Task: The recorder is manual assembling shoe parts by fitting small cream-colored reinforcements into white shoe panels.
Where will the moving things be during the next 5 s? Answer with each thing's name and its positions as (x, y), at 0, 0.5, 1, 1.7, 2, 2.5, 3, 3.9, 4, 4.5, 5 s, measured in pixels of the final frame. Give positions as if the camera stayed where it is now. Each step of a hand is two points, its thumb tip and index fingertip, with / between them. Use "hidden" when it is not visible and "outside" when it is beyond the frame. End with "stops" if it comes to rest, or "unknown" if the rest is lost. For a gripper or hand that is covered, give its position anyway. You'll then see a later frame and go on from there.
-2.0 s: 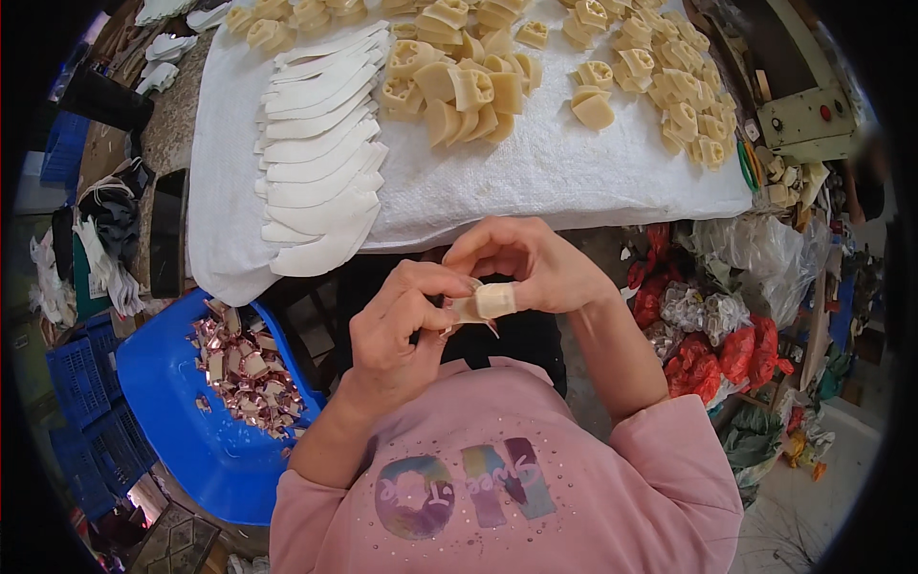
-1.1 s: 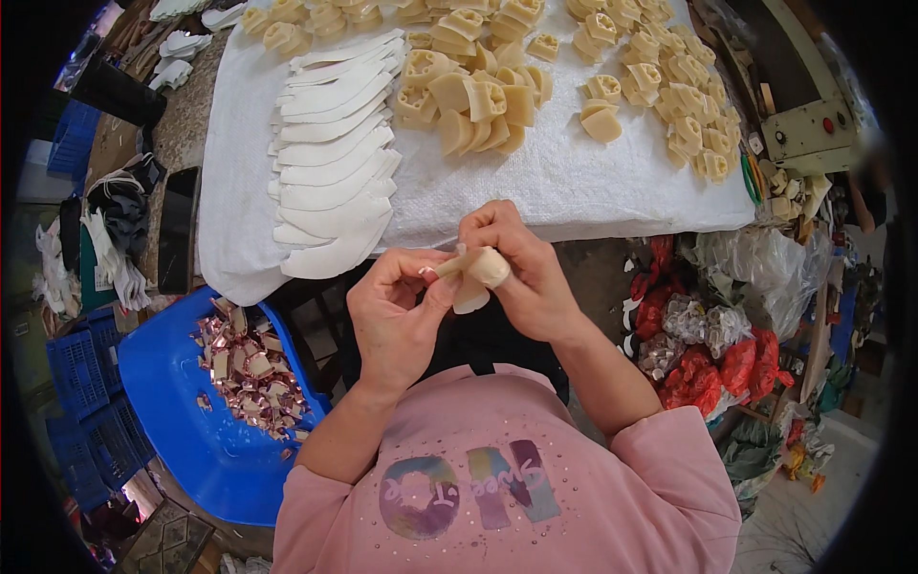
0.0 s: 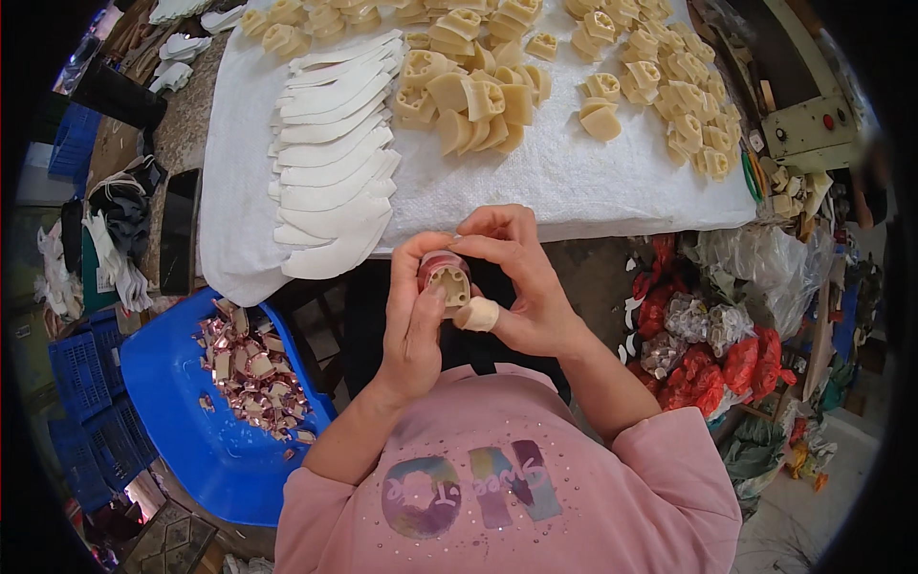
cream plastic heel block: (449, 286) (462, 312) (442, 285) (440, 277) (455, 279) (463, 291) (452, 283) (435, 272) (428, 272) (254, 317) hidden
white and metallic pink wrap strip: (440, 264) (448, 290) (432, 275) (437, 265) (449, 296) (455, 284) (457, 266) (437, 265) (430, 267) (255, 313) hidden
white and metallic pink wrap strip: (339, 257) (339, 257) (339, 257) (339, 257) (339, 257) (339, 257) (339, 257) (339, 257) (339, 257) (339, 257) (317, 260)
left hand: (438, 284)/(450, 236) (439, 305)/(446, 236) (425, 276)/(423, 225) (474, 341)/(417, 224) (456, 300)/(439, 246) (467, 305)/(447, 263) (476, 283)/(437, 268) (449, 288)/(422, 263) (442, 290)/(421, 277) (259, 333)/(244, 317) (280, 317)/(274, 302)
right hand: (454, 297)/(453, 248) (445, 289)/(436, 293) (453, 291)/(419, 258) (444, 279)/(458, 261) (473, 245)/(464, 250) (472, 255)/(471, 261) (478, 252)/(453, 250) (439, 287)/(443, 253) (429, 291)/(440, 254) (399, 257)/(376, 242) (340, 273)/(335, 265)

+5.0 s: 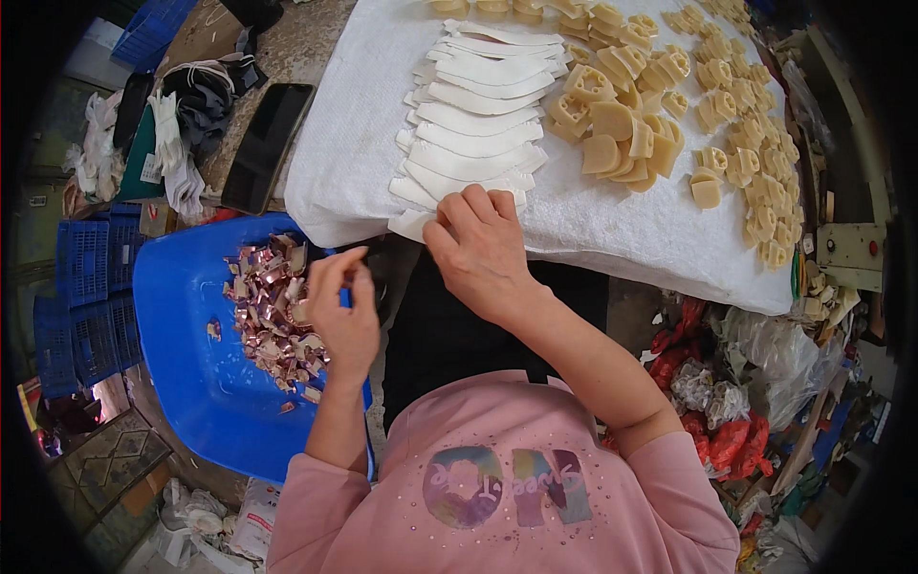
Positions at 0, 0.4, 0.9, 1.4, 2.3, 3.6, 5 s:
cream plastic heel block: (706, 192) (706, 192) (706, 192) (706, 192) (706, 192) (686, 230) (569, 274)
white and metallic pink wrap strip: (423, 225) (421, 224) (434, 224) (445, 216) (617, 198) (553, 232) (539, 252)
left hand: (356, 270)/(356, 252) (400, 246)/(405, 233) (437, 224)/(433, 220) (442, 219)/(438, 225) (399, 245)/(439, 275) (526, 227)/(551, 215) (539, 267)/(545, 235)
right hand: (442, 246)/(443, 236) (445, 249)/(445, 237) (460, 240)/(454, 232) (465, 230)/(456, 222) (615, 232)/(627, 215) (675, 242)/(695, 225) (572, 283)/(596, 275)

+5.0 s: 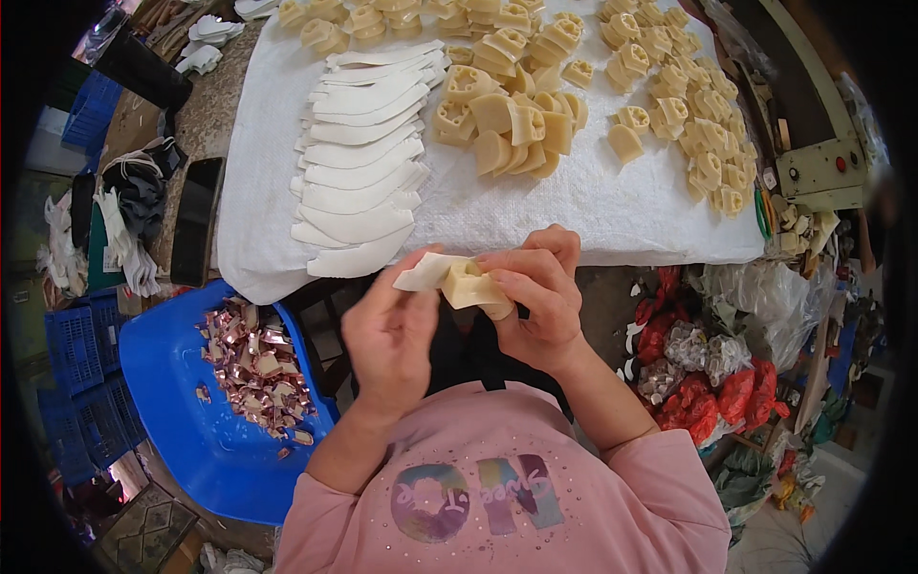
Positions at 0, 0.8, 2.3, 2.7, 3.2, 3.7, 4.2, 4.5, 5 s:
cream plastic heel block: (469, 286) (475, 280) (423, 278) (480, 313) (484, 296) (487, 322) (488, 308) (492, 312) (533, 310)
white and metallic pink wrap strip: (427, 273) (453, 287) (448, 248) (496, 292) (483, 299) (473, 325) (471, 290) (476, 292) (474, 319)
left hand: (428, 288)/(436, 253) (450, 303)/(453, 272) (421, 298)/(418, 297) (469, 327)/(462, 325) (469, 308)/(467, 304) (478, 326)/(462, 333) (477, 296)/(463, 288) (479, 302)/(472, 294) (466, 333)/(459, 317)
right hand: (481, 292)/(491, 282) (492, 293)/(486, 290) (475, 330)/(487, 303) (524, 288)/(503, 278) (500, 308)/(479, 294) (478, 318)/(465, 283) (485, 297)/(480, 281) (484, 296)/(489, 284) (484, 313)/(471, 281)

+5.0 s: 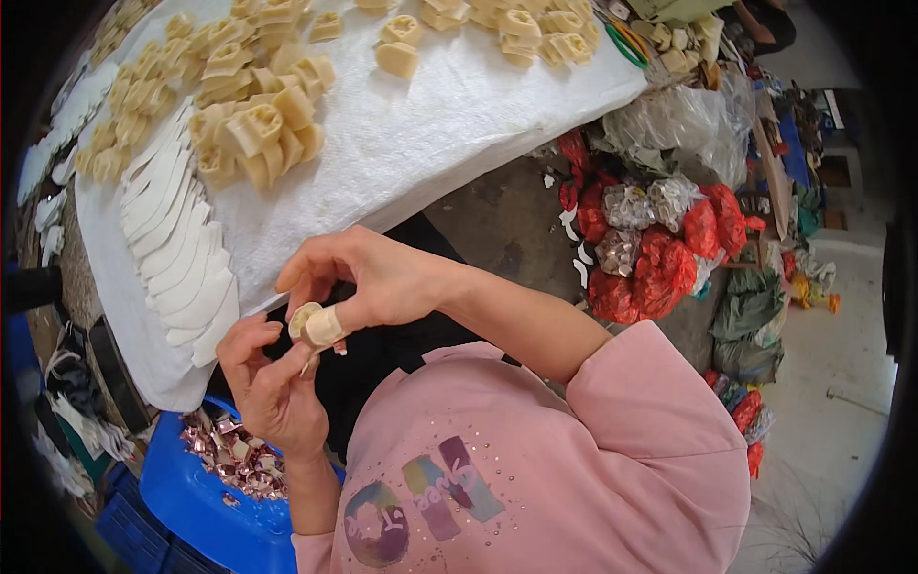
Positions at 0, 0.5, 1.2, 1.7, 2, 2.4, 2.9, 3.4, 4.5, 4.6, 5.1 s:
cream plastic heel block: (307, 324) (304, 334) (293, 342) (295, 324) (320, 315) (326, 286) (310, 337) (316, 318) hidden hidden hidden
white and metallic pink wrap strip: (310, 342) (289, 322) (273, 332) (281, 323) (317, 316) (317, 282) (316, 359) (332, 335) hidden hidden hidden
left hand: (310, 359)/(297, 347) (290, 341)/(282, 291) (263, 345)/(252, 296) (303, 339)/(264, 278) (333, 341)/(285, 275) (356, 339)/(246, 279) (319, 351)/(282, 316) (336, 309)/(285, 307) (229, 420)/(199, 418) (228, 407)/(206, 401) (245, 440)/(234, 440)
right hand: (308, 334)/(291, 307) (316, 342)/(283, 308) (302, 327)/(262, 315) (297, 291)/(272, 303) (314, 297)/(301, 298) (319, 301)/(313, 285) (310, 311)/(309, 309) (313, 289)/(302, 299) (304, 294)/(283, 271) (307, 299)/(285, 277) (317, 282)/(299, 256)

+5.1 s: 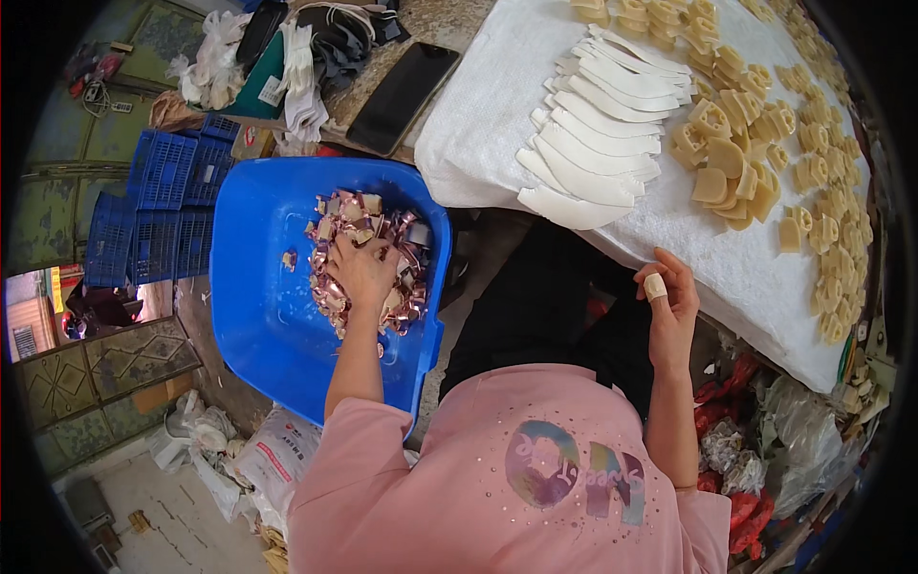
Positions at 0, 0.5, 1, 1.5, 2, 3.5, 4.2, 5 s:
white and metallic pink wrap strip: (574, 212) (574, 212) (574, 212) (574, 212) (574, 212) (593, 259) (739, 226) (696, 222)
blue plastic basin: (327, 287) (327, 287) (327, 287) (337, 283) (343, 273) stops
left hand: (392, 254)/(383, 242) (357, 290)/(353, 283) (364, 273)/(345, 257) (460, 274)/(447, 232) (473, 283)/(457, 239) (575, 202)/(595, 188) (570, 202)/(586, 151) (691, 217)/(702, 207)
right hand: (649, 277)/(654, 249) (647, 274)/(649, 249) (644, 274)/(645, 251) (624, 276)/(623, 260) (645, 281)/(645, 264) (618, 270)/(617, 251) (726, 267)/(746, 239) (730, 245)/(737, 222)

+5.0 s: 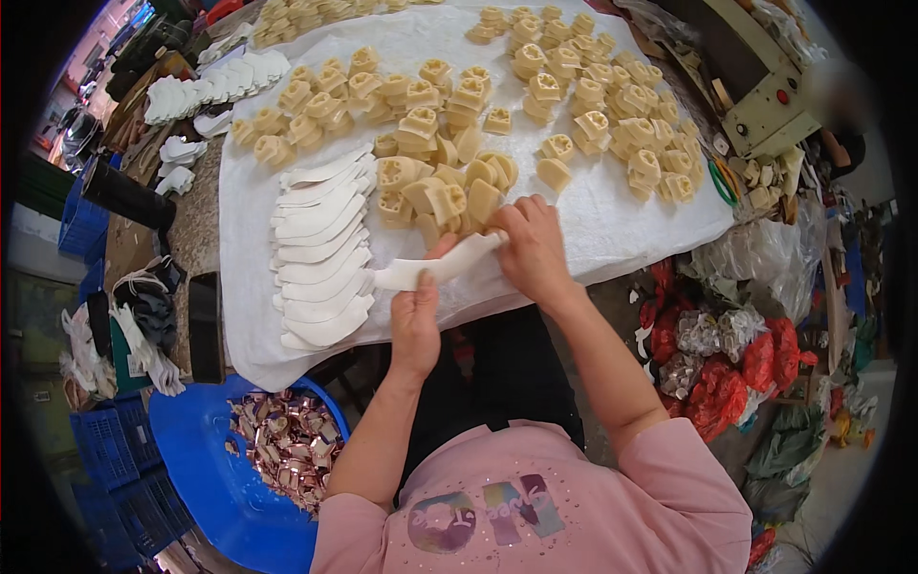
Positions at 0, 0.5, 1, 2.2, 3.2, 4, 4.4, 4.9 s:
white and metallic pink wrap strip: (435, 268) (419, 289) (408, 329) (417, 332) (449, 342) (444, 310) (485, 339) (473, 344)
cream plastic heel block: (495, 234) (515, 240) (470, 332) (454, 345) (460, 350) (424, 338) (472, 358) (465, 344)
left hand: (426, 270)/(443, 243) (409, 293)/(433, 274) (400, 336)/(424, 311) (408, 347)/(416, 319) (447, 351)/(442, 331) (421, 356)/(420, 353) (463, 375)/(462, 372) (455, 361)/(455, 359)
right hand: (505, 238)/(492, 217) (527, 255)/(519, 223) (477, 339)/(478, 309) (462, 348)/(461, 335) (479, 358)/(466, 348) (471, 374)/(471, 343) (515, 335)/(493, 328) (489, 341)/(469, 332)

